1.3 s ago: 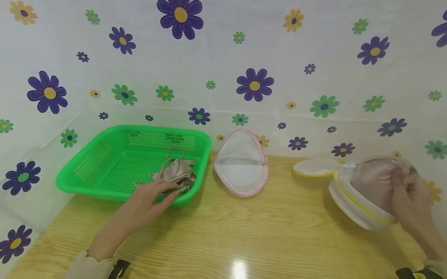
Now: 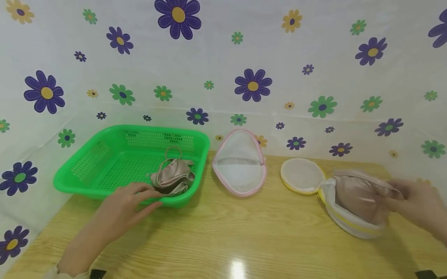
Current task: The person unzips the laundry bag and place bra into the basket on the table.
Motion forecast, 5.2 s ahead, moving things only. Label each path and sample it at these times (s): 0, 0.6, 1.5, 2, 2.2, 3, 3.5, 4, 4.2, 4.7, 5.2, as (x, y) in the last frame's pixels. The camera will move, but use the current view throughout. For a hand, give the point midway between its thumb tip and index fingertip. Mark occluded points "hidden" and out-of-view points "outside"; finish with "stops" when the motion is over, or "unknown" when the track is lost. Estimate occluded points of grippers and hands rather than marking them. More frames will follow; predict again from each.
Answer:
beige satin bra: (363, 195) (362, 166) (267, 150) (237, 147) (222, 151) (200, 144) (182, 138) (171, 153) (173, 160) (168, 169) (165, 172)
left hand: (161, 196) (161, 194) (151, 194) stops
right hand: (360, 188) (366, 173) (277, 157) (249, 153) (232, 155) (208, 151) (193, 145) (183, 152) (184, 156) (184, 163) (178, 170)

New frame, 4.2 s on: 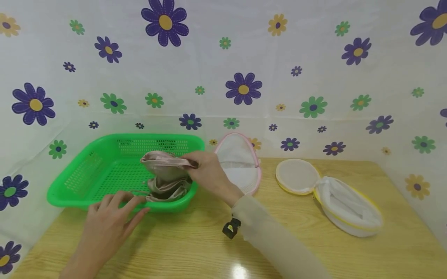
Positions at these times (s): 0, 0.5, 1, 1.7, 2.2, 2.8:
beige satin bra: (166, 166) (161, 176) stops
right hand: (177, 161) (177, 168) (172, 175) (251, 172) (307, 203) (321, 214)

